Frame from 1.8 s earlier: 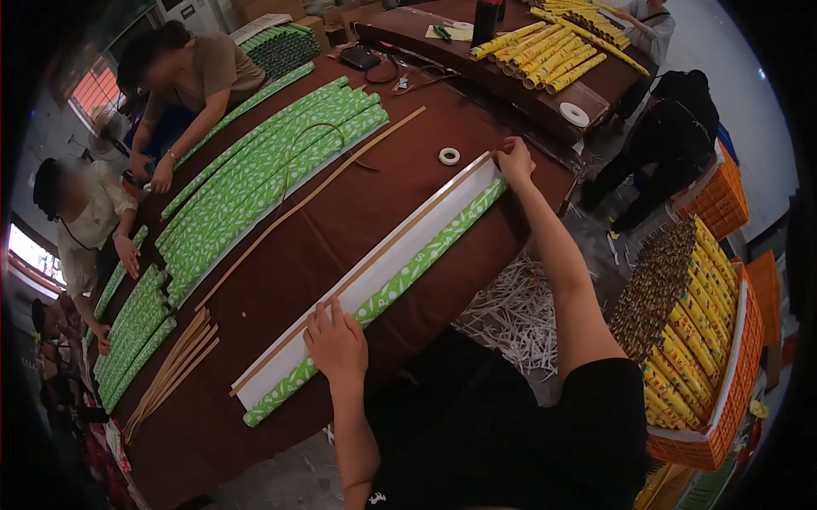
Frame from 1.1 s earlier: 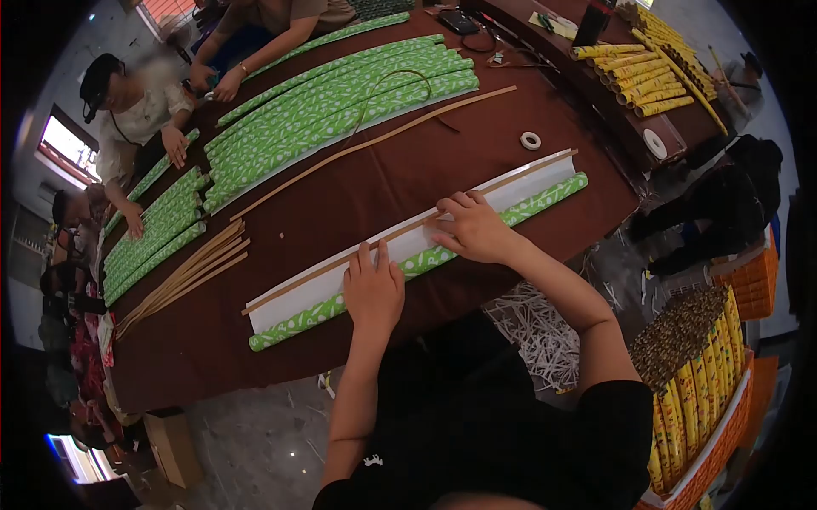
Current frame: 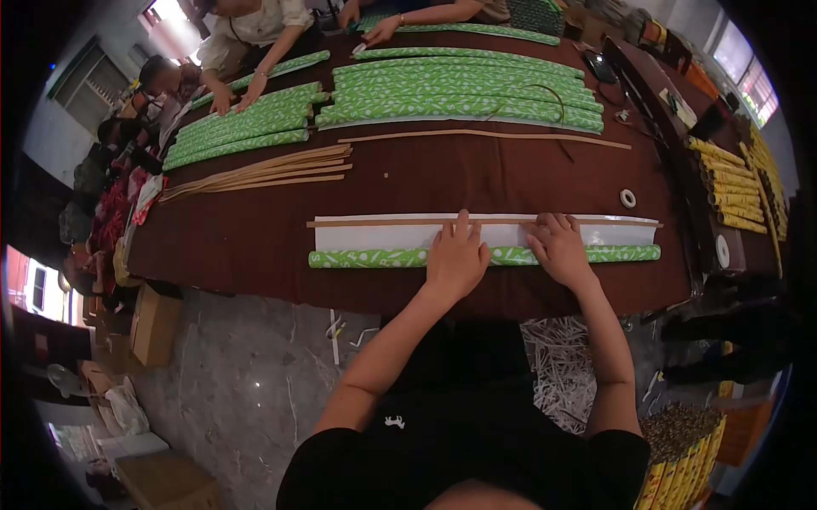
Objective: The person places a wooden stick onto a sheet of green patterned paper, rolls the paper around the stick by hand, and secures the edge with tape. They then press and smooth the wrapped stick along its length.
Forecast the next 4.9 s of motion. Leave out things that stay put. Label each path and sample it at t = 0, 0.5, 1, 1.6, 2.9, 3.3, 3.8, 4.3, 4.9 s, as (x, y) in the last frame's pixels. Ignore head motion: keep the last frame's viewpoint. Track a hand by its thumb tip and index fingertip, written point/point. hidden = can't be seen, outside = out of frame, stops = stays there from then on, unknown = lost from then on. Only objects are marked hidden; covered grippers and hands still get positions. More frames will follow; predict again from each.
green patterned paper sheet: (498, 244) (503, 247) (494, 244) (470, 237) (465, 249) (463, 255) (465, 258) (479, 258) (504, 258)
thin wooden stick: (495, 221) (503, 220) (491, 221) (466, 218) (465, 242) hidden hidden hidden hidden
left hand: (482, 246)/(474, 223) (481, 269)/(479, 246) (469, 269)/(471, 243) (459, 266)/(456, 245) (455, 271)/(455, 262) (456, 276)/(454, 270) (455, 262)/(464, 228) (459, 261)/(468, 235) (450, 265)/(471, 237)
right hand: (531, 239)/(530, 227) (534, 241)/(540, 225) (512, 268)/(513, 245) (500, 258)/(497, 227) (508, 249)/(494, 241) (519, 254)/(492, 245) (519, 259)/(495, 243) (514, 264)/(496, 241) (508, 271)/(498, 245)

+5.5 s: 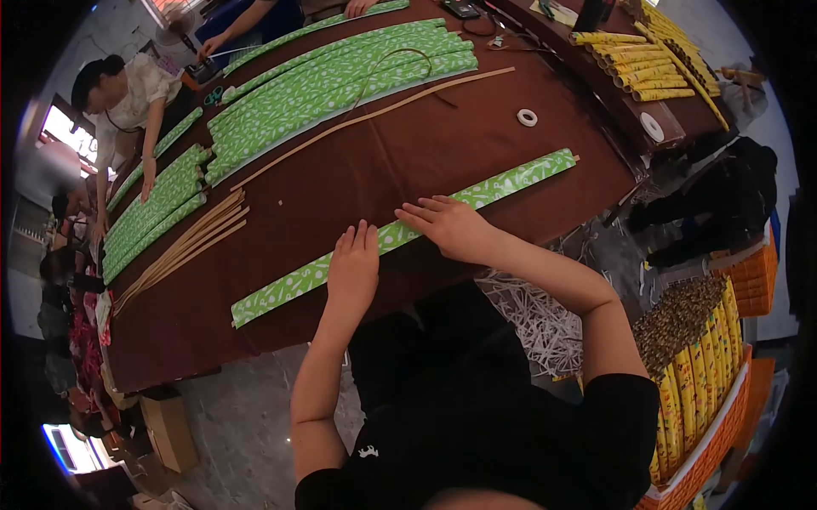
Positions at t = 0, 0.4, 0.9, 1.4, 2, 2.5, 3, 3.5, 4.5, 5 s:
left hand: (365, 254)/(368, 226) (368, 253)/(371, 224) (362, 255)/(370, 224) (349, 260)/(355, 230) (350, 268)/(354, 234) (372, 259)/(368, 223) (372, 251)/(373, 219) stops
right hand: (436, 233)/(400, 214) (430, 238)/(402, 215) (426, 237)/(400, 214) (412, 240)/(385, 219) (405, 245)/(383, 224) (402, 244)/(383, 223) (404, 247)/(386, 223) (506, 205)/(495, 207) (466, 201)/(463, 204) (471, 206)/(464, 209)

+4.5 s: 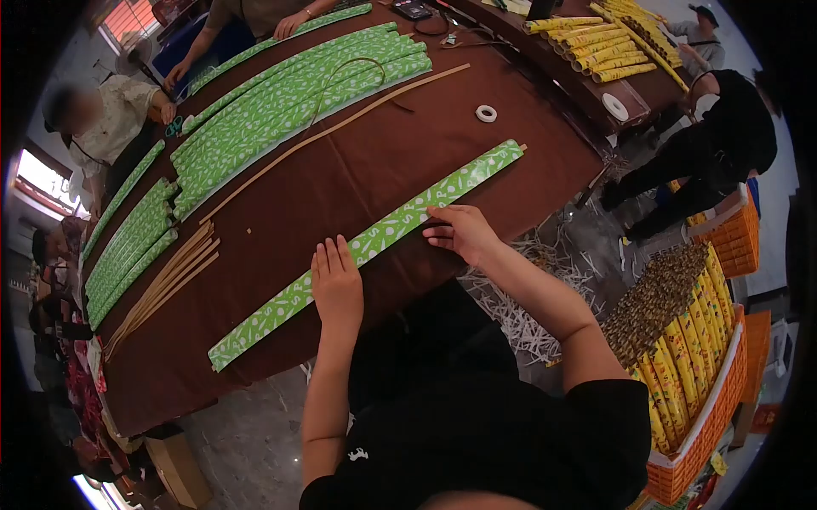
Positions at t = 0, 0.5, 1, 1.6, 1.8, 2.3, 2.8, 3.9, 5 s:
green patterned paper sheet: (363, 247) (359, 249) (359, 250) (359, 250) (358, 250) (363, 248) (363, 248) (355, 253) (346, 237)
right hand: (431, 208)/(428, 211) (435, 213)/(430, 217) (429, 229)/(418, 222) (395, 225)/(394, 237) (395, 228)/(394, 234) (393, 226)/(394, 237) (393, 229)/(392, 235) (400, 237)/(395, 239) (278, 68)/(288, 52)

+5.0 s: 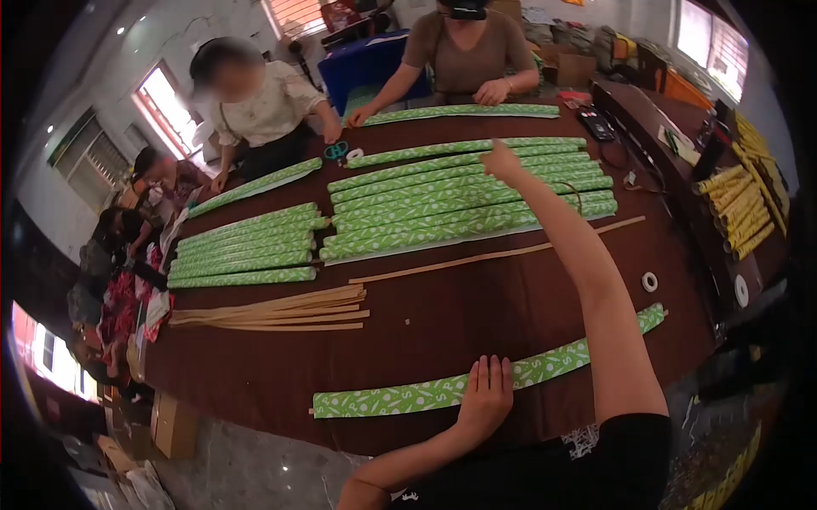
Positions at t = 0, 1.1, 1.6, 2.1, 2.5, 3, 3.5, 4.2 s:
right hand: (480, 155)/(491, 140) (545, 386)/(534, 384) (549, 382)/(540, 383) (537, 371)/(525, 381) (538, 372)/(528, 382) stops

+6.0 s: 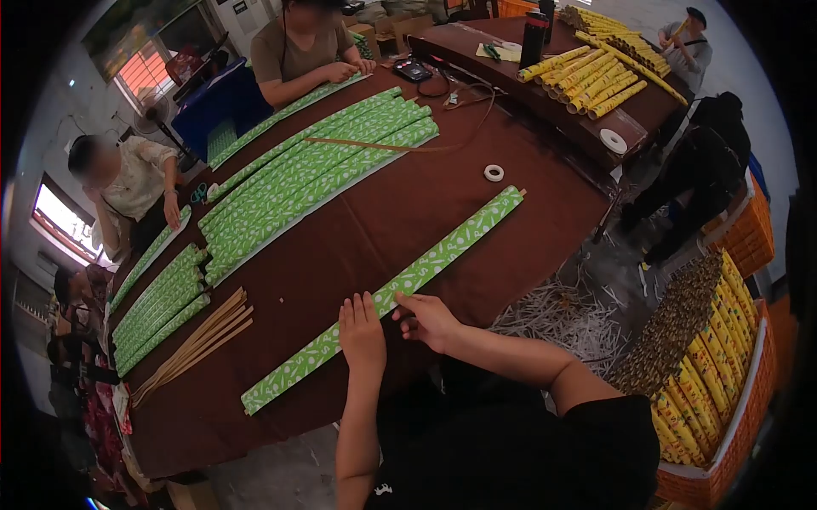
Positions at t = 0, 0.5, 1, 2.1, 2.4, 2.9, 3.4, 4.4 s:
green patterned paper sheet: (387, 297) (387, 297) (387, 296) (388, 297) (387, 297) (380, 303) (380, 302) (374, 308)

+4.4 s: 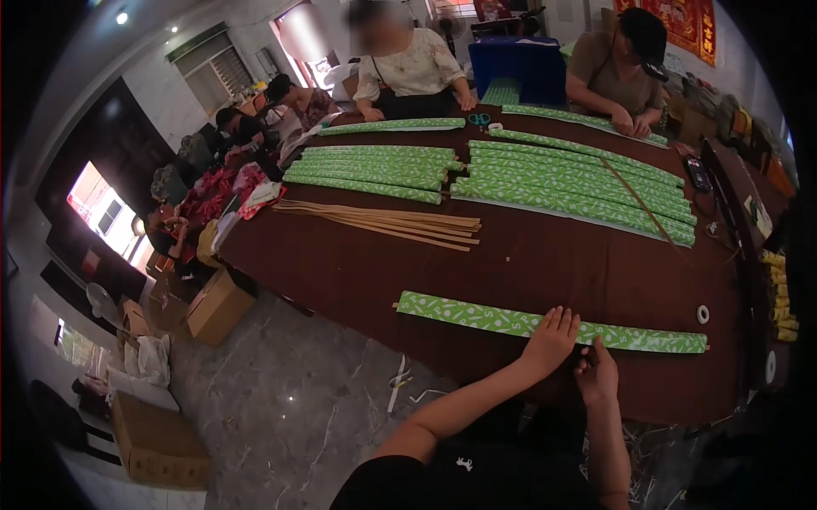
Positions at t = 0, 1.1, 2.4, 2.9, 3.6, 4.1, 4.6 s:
green patterned paper sheet: (572, 331) (572, 331) (559, 318) (555, 316) (538, 297) (532, 304) (566, 322)
left hand: (566, 334)/(574, 314) (565, 335)/(573, 314) (574, 335)/(576, 313) (576, 331)/(576, 307) (570, 313)/(571, 299) (559, 324)/(559, 311) (566, 329)/(575, 307)
right hand: (601, 338)/(593, 345) (601, 337)/(593, 346) (604, 335)/(597, 332) (574, 333)/(564, 329) (450, 373)/(443, 375) (448, 416)/(441, 418) (502, 409)/(494, 408)

